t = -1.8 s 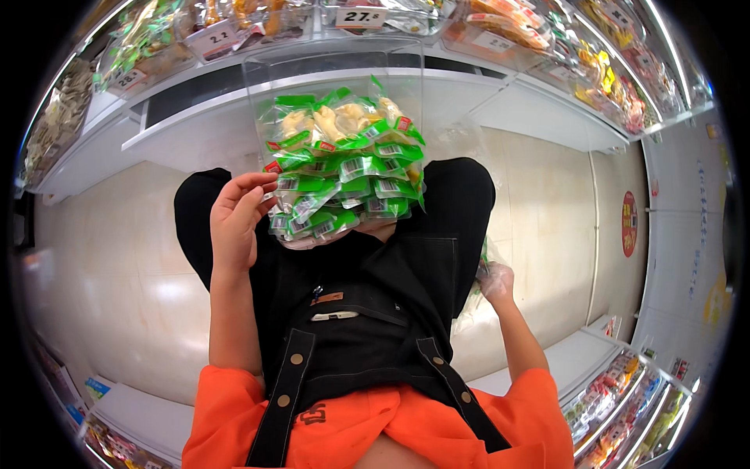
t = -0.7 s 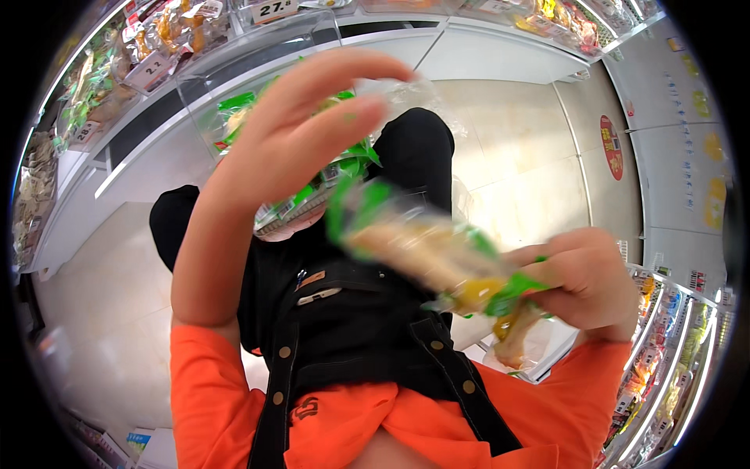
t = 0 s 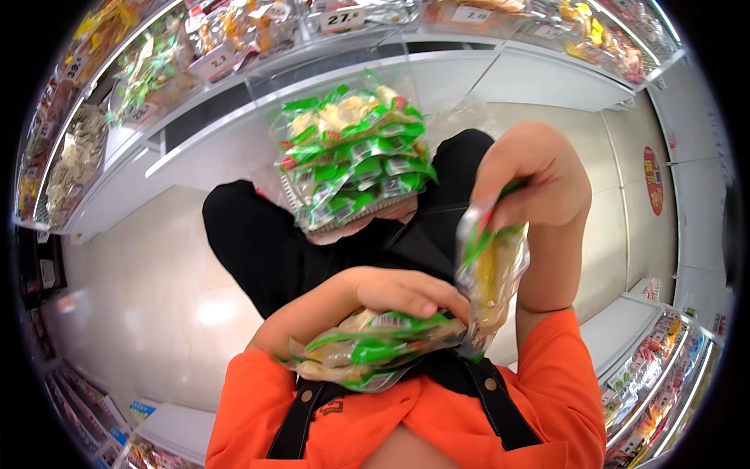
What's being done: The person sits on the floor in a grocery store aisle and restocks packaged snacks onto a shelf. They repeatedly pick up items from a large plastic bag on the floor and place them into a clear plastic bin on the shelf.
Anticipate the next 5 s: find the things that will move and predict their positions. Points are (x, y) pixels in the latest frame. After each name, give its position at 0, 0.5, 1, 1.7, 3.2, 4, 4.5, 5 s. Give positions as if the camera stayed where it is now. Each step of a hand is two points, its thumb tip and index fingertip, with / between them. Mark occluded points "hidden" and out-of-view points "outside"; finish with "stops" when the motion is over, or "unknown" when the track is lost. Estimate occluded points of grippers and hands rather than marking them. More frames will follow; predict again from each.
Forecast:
green-edged chicken foot packet: (490, 276) (439, 88) (303, 123) (301, 128) stops
green-edged chicken foot packet: hidden hidden hidden hidden (475, 257) (473, 210) (325, 105) (326, 104)
left hand: (435, 316)/(462, 315) (443, 336)/(484, 316) (423, 320)/(472, 303) (420, 304)/(470, 292) (455, 261)/(473, 281) (451, 295)/(474, 306) (439, 298)/(470, 296) (439, 300)/(467, 299)
right hand: (489, 218)/(475, 203) (515, 62)/(514, 53) (299, 137)/(290, 133) (302, 146)/(292, 142) (512, 307)/(496, 304) (483, 155)/(482, 143) (336, 120)/(338, 113) (367, 320)/(351, 285)

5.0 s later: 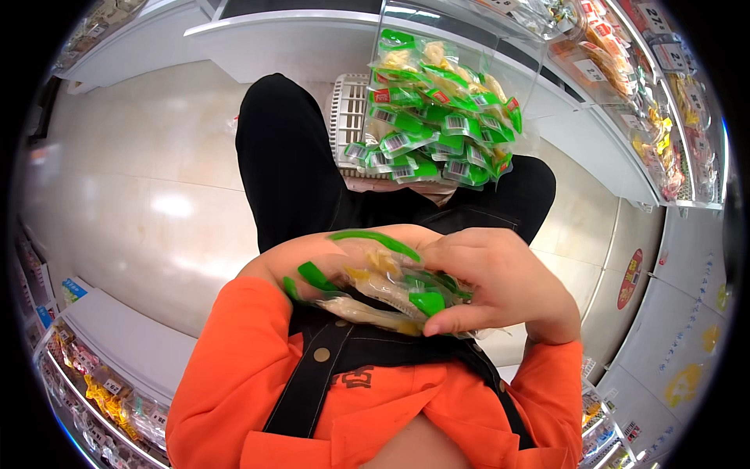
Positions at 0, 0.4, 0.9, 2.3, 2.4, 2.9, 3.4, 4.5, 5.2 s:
green-edged chicken foot packet: (393, 258) (404, 255) (531, 229) (497, 69) (478, 64) (465, 69) stops
green-edged chicken foot packet: (375, 287) (387, 294) (382, 309) (380, 288) (380, 287) (378, 286) (383, 286) (557, 190) (486, 73)
left hand: (476, 305)/(491, 313) (468, 309)/(486, 317) (490, 312)/(487, 320) (479, 308)/(502, 310) (477, 303)/(502, 304) (479, 297)/(505, 298) (474, 301)/(502, 300) (486, 311)/(504, 299) (481, 294)/(499, 293)
right hand: (433, 309)/(426, 264) (432, 242)/(430, 227) (574, 187)/(567, 179) (550, 101)/(531, 65) (516, 80)/(496, 53) (503, 106)/(480, 75) (442, 322)/(443, 271) (598, 246)/(606, 233) (507, 98)/(500, 81)

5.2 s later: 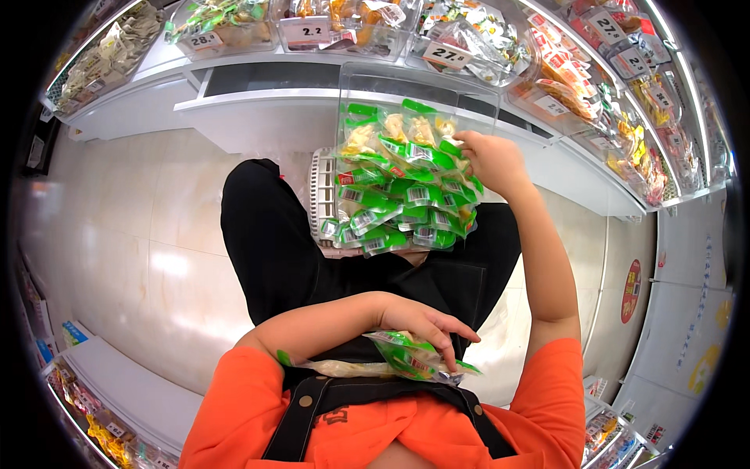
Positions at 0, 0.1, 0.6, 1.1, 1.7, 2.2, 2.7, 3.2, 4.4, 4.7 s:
green-edged chicken foot packet: (410, 352) (411, 351) (409, 348) (435, 337) (457, 310) (464, 308) (515, 254) (365, 124) stops
green-edged chicken foot packet: (348, 368) (348, 367) (349, 365) (360, 355) (351, 376) (340, 375) (348, 368) (355, 361) (388, 312) (456, 255)
left hand: (451, 348)/(475, 343) (451, 346)/(476, 342) (451, 343)/(476, 339) (449, 321)/(477, 318) (459, 309)/(472, 312) (464, 335)/(464, 340) (458, 347)/(472, 328) (451, 350)/(467, 344) (424, 309)/(442, 312) (423, 268)/(444, 280)
right hand: (468, 155)/(460, 139) (464, 158)/(455, 143) (500, 313)/(490, 267) (475, 359)/(473, 342) (503, 342)/(492, 319) (456, 343)/(491, 306) (530, 259)/(544, 218) (376, 133)/(360, 112) (442, 328)/(446, 324) (491, 270)/(485, 276)

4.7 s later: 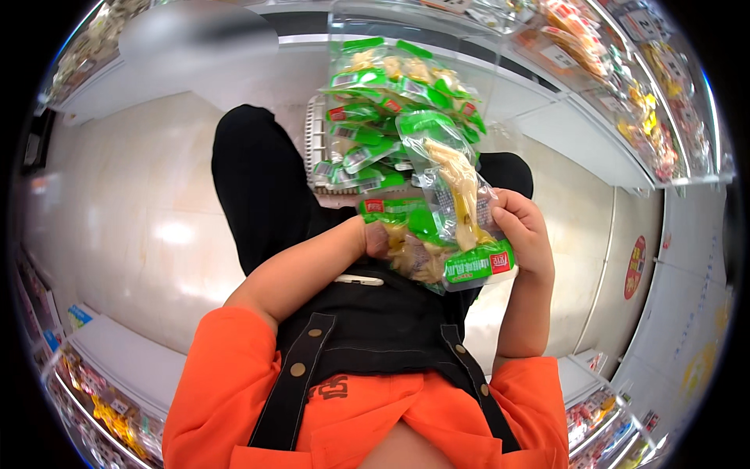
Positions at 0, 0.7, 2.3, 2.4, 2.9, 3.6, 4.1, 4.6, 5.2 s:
green-edged chicken foot packet: (455, 193) (408, 42) (402, 62) (402, 62) (402, 62) (402, 62) (402, 62) hidden hidden
green-edged chicken foot packet: hidden (423, 238) (424, 213) (453, 205) (406, 235) (457, 245) (436, 274) (446, 41) (420, 70)
green-edged chicken foot packet: (404, 240) (394, 234) (397, 217) (384, 202) (380, 236) (393, 225) (416, 254) (436, 50) (402, 69)
left hand: (421, 213)/(443, 227) (422, 194)/(458, 229) (405, 178)/(442, 202) (394, 167)/(430, 198) (406, 197)/(438, 216) (410, 185)/(455, 221) (448, 242)/(471, 271) (249, 53)/(280, 31) (411, 67)/(416, 57)
right hand: (495, 213)/(488, 219) (436, 61)/(444, 58) (418, 217)/(436, 183) (445, 201)/(462, 179) (422, 224)/(433, 174) (480, 207)/(480, 176) (454, 239)/(440, 194) (512, 52)/(504, 33) (439, 93)/(429, 69)

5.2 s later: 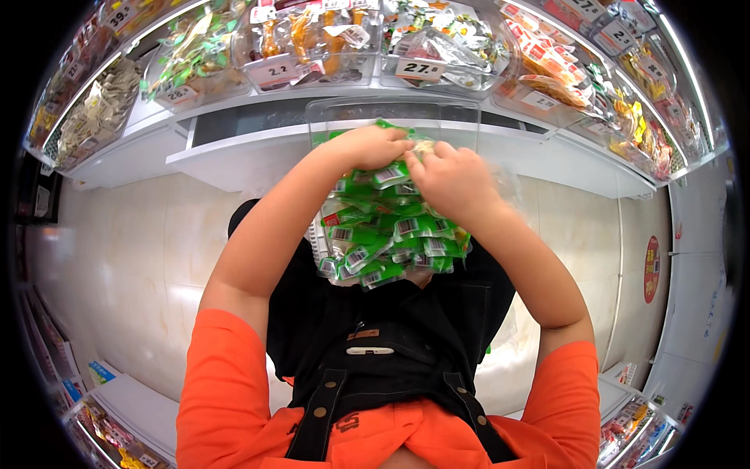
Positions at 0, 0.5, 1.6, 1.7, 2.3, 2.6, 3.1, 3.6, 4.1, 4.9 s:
green-edged chicken foot packet: (410, 156) (395, 160) hidden hidden hidden hidden hidden hidden hidden hidden
large clear plastic bag of snacks: hidden hidden (489, 302) (492, 304) (497, 305) (510, 313) (521, 331) (496, 330) (496, 335) (499, 329)
left hand: (402, 153)/(405, 138) (381, 148)/(372, 154) (388, 101)/(381, 90) (378, 109)/(380, 94) (489, 347)/(506, 338) (485, 346)/(503, 339) (492, 357)/(492, 356) (487, 374)/(486, 367) (497, 401)/(496, 393) (506, 386)/(500, 378)
right hand: (430, 181)/(418, 157) (389, 151)/(398, 147) (460, 326)/(458, 319) (461, 328)/(464, 319) (497, 332)/(492, 331) (523, 335)/(516, 335) (550, 343)/(546, 345) (455, 367)/(455, 357) (472, 311)/(484, 308) (475, 320)/(478, 316)

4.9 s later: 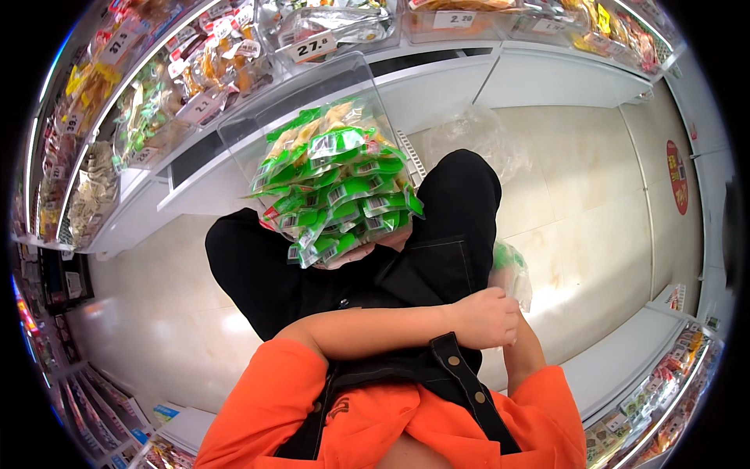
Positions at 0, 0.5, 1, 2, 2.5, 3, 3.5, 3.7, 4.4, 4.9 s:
large clear plastic bag of snacks: (507, 276) (504, 297) hidden hidden hidden hidden hidden hidden hidden hidden
green-edged chicken foot packet: hidden (544, 316) (576, 350) (382, 261) (363, 278) (397, 296) (405, 277) (409, 270) (319, 133) (311, 133)
green-edged chicken foot packet: hidden hidden hidden (433, 319) (436, 324) (429, 317) (423, 311) (421, 309) (410, 284) (406, 277)
bunch of green-edged snack packets: hidden (513, 324) (472, 303) (343, 344) (337, 356) (346, 344) (348, 339) stops
left hand: (509, 341)/(500, 333) (464, 315)/(457, 316) (409, 219)/(448, 238) (366, 317)/(407, 269) (405, 317)/(419, 304) (400, 291)/(408, 280) (394, 284)/(408, 269) (397, 285)/(407, 280) (385, 282)/(393, 282) (385, 274)/(392, 273)
right hand: (491, 271)/(494, 265) (536, 325)/(549, 311) (562, 358)/(582, 323) (401, 219)/(383, 213) (375, 238)/(379, 203) (417, 276)/(458, 219) (421, 343)/(393, 326) (441, 315)/(421, 302) (302, 147)/(319, 122) (402, 285)/(403, 245)

